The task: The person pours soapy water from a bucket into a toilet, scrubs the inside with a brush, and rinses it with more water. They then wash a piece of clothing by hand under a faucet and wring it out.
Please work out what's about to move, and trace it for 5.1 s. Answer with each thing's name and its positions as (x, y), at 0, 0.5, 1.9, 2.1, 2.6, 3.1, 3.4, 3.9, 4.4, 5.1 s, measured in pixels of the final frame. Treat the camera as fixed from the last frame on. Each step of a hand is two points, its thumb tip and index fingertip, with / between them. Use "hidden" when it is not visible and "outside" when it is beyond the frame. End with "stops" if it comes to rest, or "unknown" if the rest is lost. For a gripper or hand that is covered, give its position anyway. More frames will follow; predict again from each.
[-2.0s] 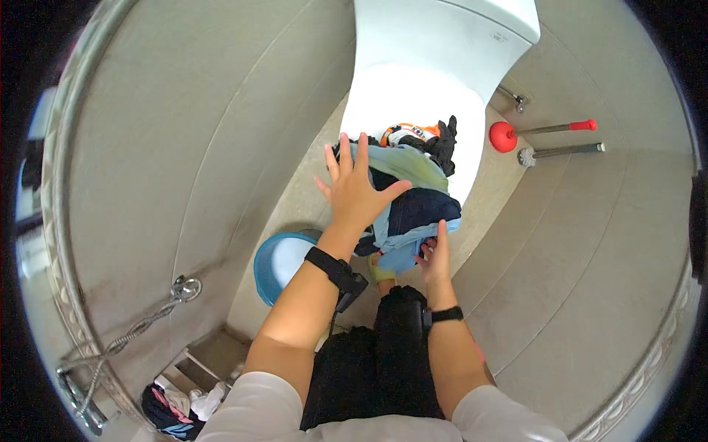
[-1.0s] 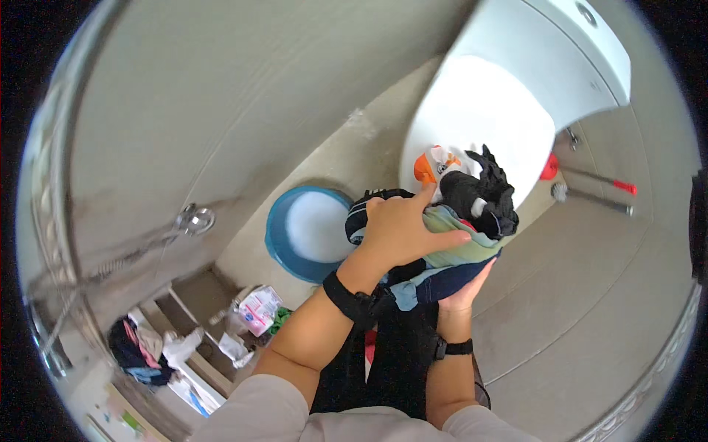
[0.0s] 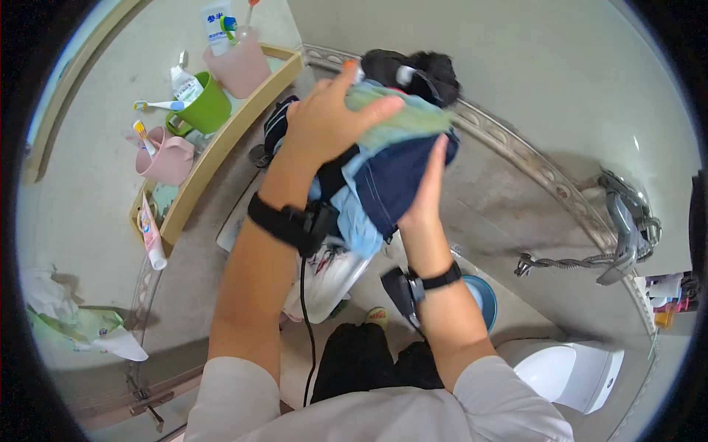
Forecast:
bundle of clothes: (374, 144) (325, 100) (385, 137) (385, 137) (385, 137) (385, 137) (385, 137) (385, 137) hidden hidden
white toilet lid: (545, 370) (545, 370) (537, 361) (540, 363) (588, 370) (586, 368) stops
blue plastic basin: (479, 303) (479, 303) (479, 303) (479, 303) (479, 303) (479, 303) (479, 303) (440, 292) (449, 305) (517, 361)
left hand: (396, 117)/(356, 72) (311, 100)/(291, 86) (505, 354)/(500, 352) (508, 350)/(503, 349) (521, 356)/(515, 356) (518, 357)/(513, 356) (477, 331)/(468, 321) (410, 290)/(394, 280) (424, 287)/(424, 279) (523, 346)/(528, 343)
right hand: (446, 133)/(403, 116) (325, 93)/(350, 111) (494, 376)/(491, 369) (499, 385)/(495, 381) (598, 401)/(598, 398) (599, 397)/(597, 395) (541, 359)/(537, 356) (448, 321)/(457, 328) (459, 338)/(460, 337) (503, 400)/(502, 397)

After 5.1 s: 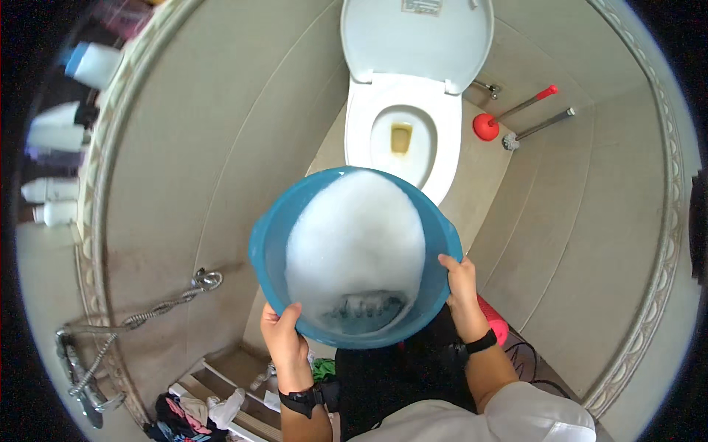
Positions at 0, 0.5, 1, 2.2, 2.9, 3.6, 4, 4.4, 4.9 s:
blue plastic basin: (354, 257) (386, 195) (361, 223) (356, 180) (350, 188) (303, 239) (319, 228) (322, 230) (325, 255)
toilet brush with gray handle: (540, 126) (540, 126) (540, 126) (540, 126) (519, 176) (429, 215) (426, 216) (415, 211) (419, 196)
left hand: (297, 303)/(291, 294) (336, 213)/(330, 212) (289, 257)/(285, 248) (315, 178)/(303, 170) (290, 202)/(281, 187) (265, 268)/(260, 260) (297, 250)/(293, 248) (304, 257)/(300, 255) (305, 279)/(298, 284)
right hand: (443, 254)/(440, 248) (457, 213)/(451, 212) (437, 233)/(434, 225) (539, 128)/(539, 127) (530, 191)/(530, 199) (468, 225)/(463, 212) (451, 233)/(450, 222) (437, 233)/(441, 225) (437, 227)/(442, 220)

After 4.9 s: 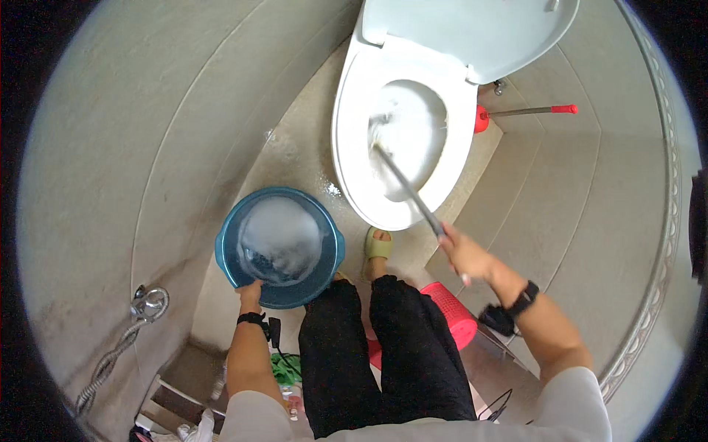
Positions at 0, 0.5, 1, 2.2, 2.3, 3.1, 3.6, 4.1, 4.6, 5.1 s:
blue plastic basin: (279, 246) (261, 253) stops
toilet brush with gray handle: (410, 191) (416, 166) (403, 171) (414, 170) (413, 163) (418, 174) (426, 161) (430, 185) (421, 206) (399, 171)
left hand: (256, 277)/(246, 280) (417, 242)/(399, 197) (381, 290)/(359, 259) (342, 280)/(331, 260) (342, 281)/(331, 260) (407, 251)/(395, 220) (369, 271)/(357, 246) (373, 270)/(362, 246) (355, 272)/(347, 252) (370, 266)/(362, 248)
right hand: (441, 239)/(442, 227) (436, 206)/(434, 204) (419, 212)/(414, 206) (427, 216)/(420, 225) (427, 204)/(419, 214) (429, 214)/(427, 225) (454, 192)/(459, 210) (455, 215)/(461, 229) (452, 228)/(462, 248) (415, 185)/(411, 203)

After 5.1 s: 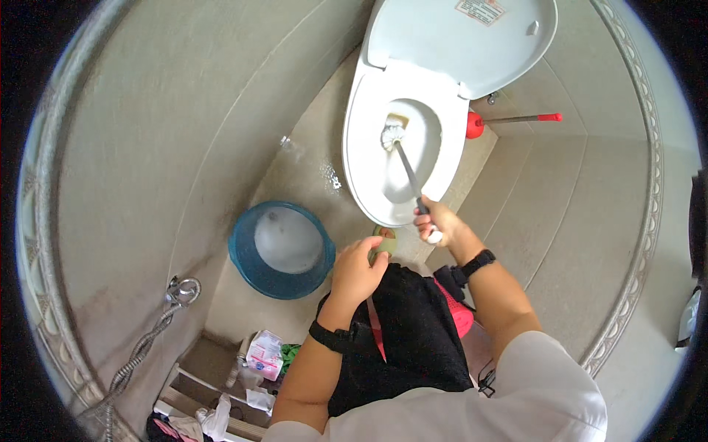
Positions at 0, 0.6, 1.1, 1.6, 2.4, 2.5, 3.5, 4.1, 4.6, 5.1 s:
toilet brush with gray handle: (410, 177) (408, 164) (419, 155) (417, 149) (404, 164) (403, 166) (421, 211) (430, 169) (413, 181) (408, 166)
left hand: (386, 251)/(380, 237) (394, 250)/(388, 238) (411, 259)/(405, 243) (393, 257)/(386, 244) (395, 264)/(387, 251) (392, 264)/(385, 251) (413, 248)/(399, 219) (405, 223)/(402, 221) (399, 237)/(401, 240) (410, 202)/(410, 208)
right hand: (423, 189)/(419, 204) (407, 182)/(402, 204) (420, 166)/(417, 175) (416, 157)/(411, 170) (404, 188)/(399, 208) (405, 196)/(400, 217) (430, 212)/(423, 229) (418, 189)/(404, 201) (408, 201)/(395, 213) (407, 178)/(397, 191)

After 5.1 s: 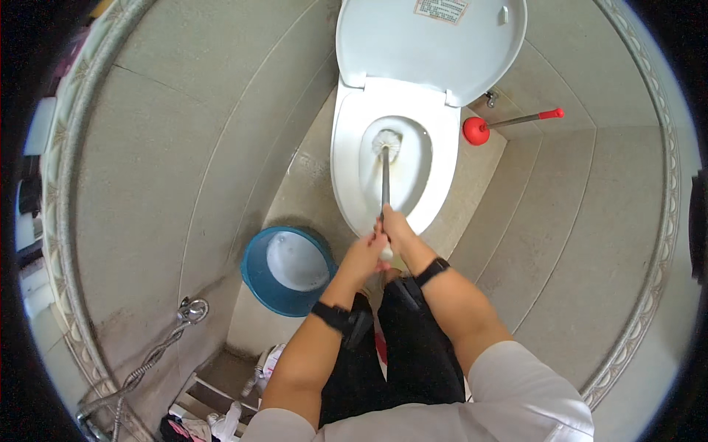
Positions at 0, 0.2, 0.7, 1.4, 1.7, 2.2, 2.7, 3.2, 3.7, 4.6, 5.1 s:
toilet brush with gray handle: (386, 190) (378, 209) (393, 232) (416, 192) (421, 209) (431, 207) (386, 206) (388, 221) (386, 231) (400, 223) (395, 214)
left hand: (382, 229)/(387, 234) (356, 268)/(360, 264) (336, 277)/(338, 269) (350, 283)/(342, 269) (349, 283)/(342, 269) (385, 280)/(378, 266) (332, 285)/(329, 278) (347, 287)/(342, 278) (353, 289)/(348, 279) (397, 289)/(387, 262) (383, 273)/(378, 249)
right hand: (387, 202)/(377, 216) (388, 226)/(383, 244) (407, 247)/(407, 267) (447, 212)/(453, 216) (446, 220)/(457, 232) (435, 222)/(429, 240) (401, 230)/(406, 247) (406, 233)/(416, 256) (402, 248)/(408, 271) (404, 232)/(398, 244) (387, 229)/(380, 236)

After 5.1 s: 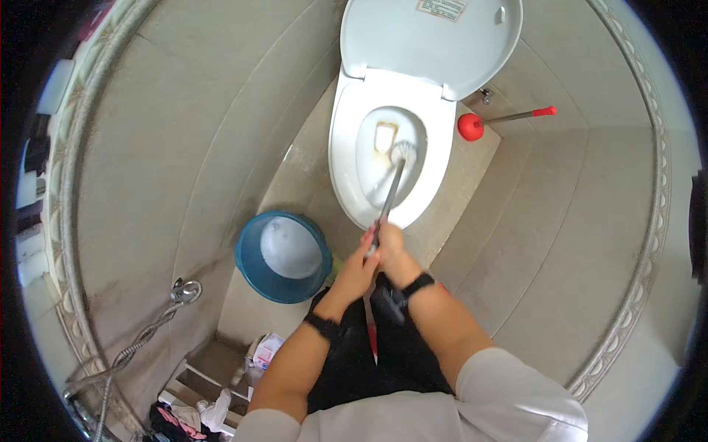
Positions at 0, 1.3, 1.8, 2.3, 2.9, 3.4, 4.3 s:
toilet brush with gray handle: (389, 200) (388, 157) (388, 157) (389, 183) (432, 182) (410, 213) (411, 180)
left hand: (376, 254)/(371, 232) (399, 199)/(387, 176) (334, 249)/(333, 239) (330, 268)/(333, 261) (334, 271)/(336, 264) (327, 278)/(330, 271) (332, 282)/(334, 275)
right hand: (381, 214)/(374, 221) (393, 168)/(383, 176) (396, 168)/(391, 176) (390, 200)/(396, 206) (458, 211)/(461, 212) (431, 230)/(429, 244) (440, 204)/(447, 204)

